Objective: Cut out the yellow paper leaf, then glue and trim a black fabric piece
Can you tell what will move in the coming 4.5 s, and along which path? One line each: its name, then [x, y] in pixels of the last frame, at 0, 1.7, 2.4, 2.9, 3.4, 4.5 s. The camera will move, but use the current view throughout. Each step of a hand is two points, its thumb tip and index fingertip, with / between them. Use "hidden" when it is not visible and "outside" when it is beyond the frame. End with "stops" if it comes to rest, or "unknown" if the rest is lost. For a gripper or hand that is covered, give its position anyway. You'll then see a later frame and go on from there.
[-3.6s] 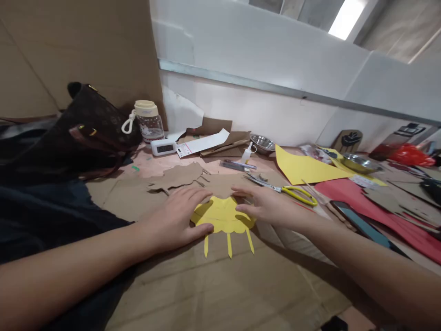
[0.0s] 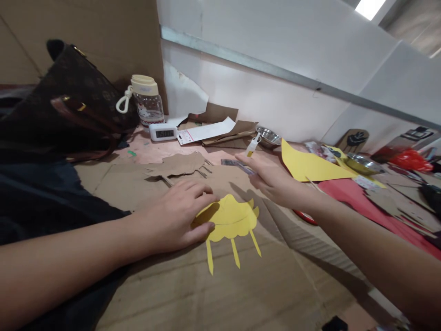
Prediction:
yellow paper leaf cutout: [229, 219] [226, 219] [246, 192] [232, 186] [240, 193] [235, 202]
left hand: [212, 223]/[217, 207] [223, 220]/[223, 189] [229, 235]/[237, 184] [226, 245]/[241, 202] [218, 203]/[210, 198] [215, 196]/[209, 204]
right hand: [249, 174]/[237, 166] [234, 225]/[240, 228] [248, 217]/[250, 212] [240, 206]/[237, 198] [254, 192]/[242, 194] [251, 209]/[239, 204]

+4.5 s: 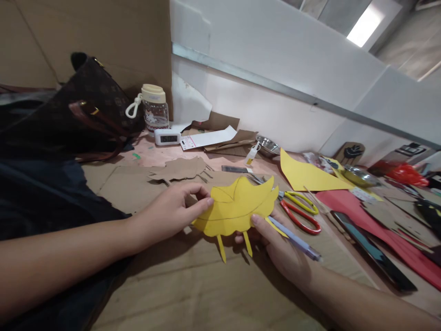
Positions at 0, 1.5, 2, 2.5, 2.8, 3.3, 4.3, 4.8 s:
yellow paper leaf cutout: [234, 207] [254, 233] [221, 234] [227, 235] [241, 226] [245, 227] [225, 240] [230, 242]
lavender pen: [293, 238] [296, 264] [262, 287] [276, 237] [304, 250] [316, 240] [257, 229] [281, 205]
left hand: [215, 200]/[209, 208] [219, 198]/[211, 218] [214, 218]/[222, 204] [214, 224]/[223, 210] [211, 220]/[216, 232] [222, 212]/[216, 205] [211, 225]/[214, 230] [213, 239]/[214, 237]
right hand: [249, 214]/[238, 209] [268, 243]/[270, 260] [226, 293]/[241, 281] [257, 231]/[263, 247] [274, 236]/[273, 259] [271, 214]/[292, 219] [238, 222]/[246, 219] [247, 188]/[235, 196]

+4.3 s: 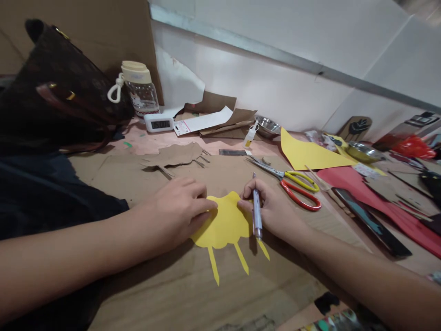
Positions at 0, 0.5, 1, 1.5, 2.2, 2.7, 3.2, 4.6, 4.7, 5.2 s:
lavender pen: [256, 209] [279, 183] [261, 186] stops
left hand: [209, 208]/[213, 212] [212, 220]/[213, 219] unknown
right hand: [237, 204]/[244, 200] [244, 168]/[232, 177] [225, 191]/[235, 196] stops

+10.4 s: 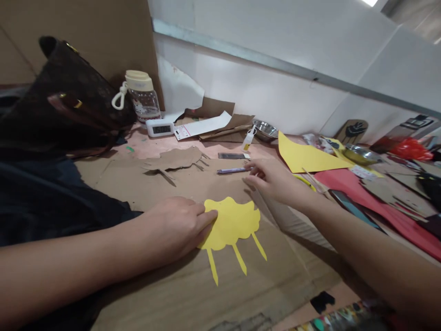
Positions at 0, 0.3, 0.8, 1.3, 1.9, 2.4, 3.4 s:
yellow paper leaf cutout: [230, 222] [228, 222] [230, 220] [233, 216] [216, 216] [227, 206] [226, 218]
scissors with red and yellow handles: [307, 182] [307, 182] [307, 182] [307, 182] [307, 182] [307, 182] [281, 180]
left hand: [204, 222]/[204, 227] [208, 225]/[206, 226] [207, 225]/[206, 225] [211, 224]/[211, 222] [230, 217]/[235, 206] [223, 203]/[225, 200] [213, 194]/[213, 192]
right hand: [247, 177]/[244, 170] [251, 219]/[245, 197] [246, 228]/[239, 194] [248, 202]/[246, 182] [232, 236]/[229, 214] [244, 192]/[249, 194] [292, 192]/[282, 175]

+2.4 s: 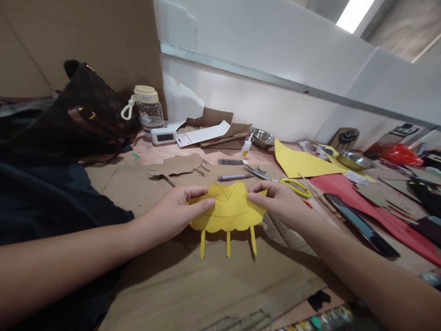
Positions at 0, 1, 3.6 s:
yellow paper leaf cutout: [227, 208] [226, 220] [195, 148]
scissors with red and yellow handles: [278, 182] [277, 184] [266, 213]
left hand: [223, 204]/[225, 202] [214, 196]/[214, 195] [216, 171]/[213, 176]
right hand: [242, 194]/[247, 197] [288, 196]/[279, 179] [268, 234]/[249, 212]

